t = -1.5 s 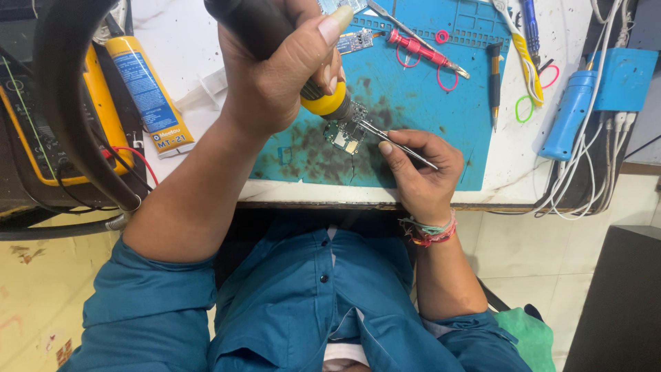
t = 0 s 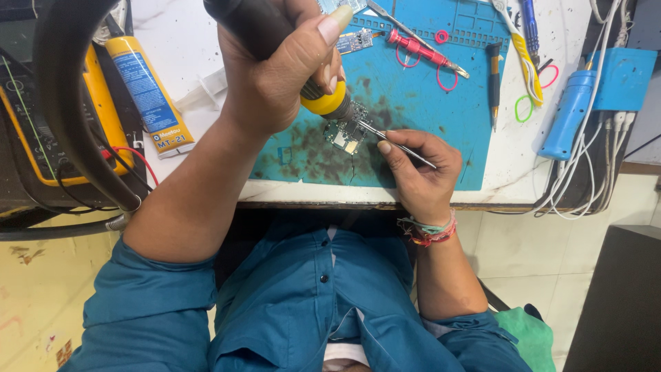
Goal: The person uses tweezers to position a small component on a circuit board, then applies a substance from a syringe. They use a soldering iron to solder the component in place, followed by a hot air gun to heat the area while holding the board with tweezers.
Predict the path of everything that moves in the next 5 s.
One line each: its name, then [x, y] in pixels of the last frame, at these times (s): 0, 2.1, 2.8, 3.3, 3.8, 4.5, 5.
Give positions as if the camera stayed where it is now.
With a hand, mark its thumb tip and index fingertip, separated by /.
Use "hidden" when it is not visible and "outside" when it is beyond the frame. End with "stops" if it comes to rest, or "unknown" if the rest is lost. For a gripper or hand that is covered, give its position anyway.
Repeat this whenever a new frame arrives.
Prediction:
black and yellow hot air gun: [281, 50] [281, 47] [281, 49] [281, 50] [281, 50] [272, 49] [7, 161]
metal tweezers: [398, 145] [397, 144] [397, 144] [396, 144] [397, 144] [412, 134] [412, 133]
left hand: [332, 25]/[322, 50] [335, 25]/[319, 51] [333, 28]/[318, 53] [333, 26]/[318, 50] [334, 27]/[318, 52] [312, 18]/[316, 42] outside/[16, 160]
right hand: [384, 146]/[390, 133] [383, 144]/[390, 133] [384, 144]/[390, 133] [383, 144]/[390, 133] [385, 145]/[392, 133] [399, 132]/[408, 124] [401, 134]/[411, 123]

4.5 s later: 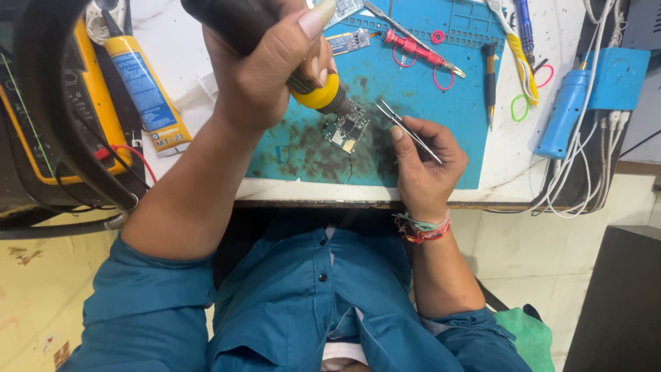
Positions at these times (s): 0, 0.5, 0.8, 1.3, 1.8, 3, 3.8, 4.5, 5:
black and yellow hot air gun: [268, 48] [5, 157] hidden hidden hidden hidden hidden hidden hidden
metal tweezers: [410, 133] [410, 132] [407, 134] [401, 136] [405, 135] [404, 145] [399, 138] [400, 141] [423, 130]
clear plastic syringe: [208, 86] [208, 86] [208, 86] [208, 86] [285, 104] [318, 122] [261, 110] stops
left hand: [307, 16]/[312, 40] outside/[14, 156] outside [112, 195]/[139, 171] [285, 112]/[279, 90] [314, 132]/[314, 109] [358, 149]/[327, 111] [351, 152]/[331, 109] [333, 152]/[327, 97]
right hand: [397, 132]/[406, 123] [399, 133]/[408, 123] [394, 136]/[404, 124] [390, 135]/[399, 125] [393, 137]/[402, 126] [391, 143]/[397, 133] [384, 137]/[391, 127] [385, 138]/[391, 129] [410, 129]/[419, 113]

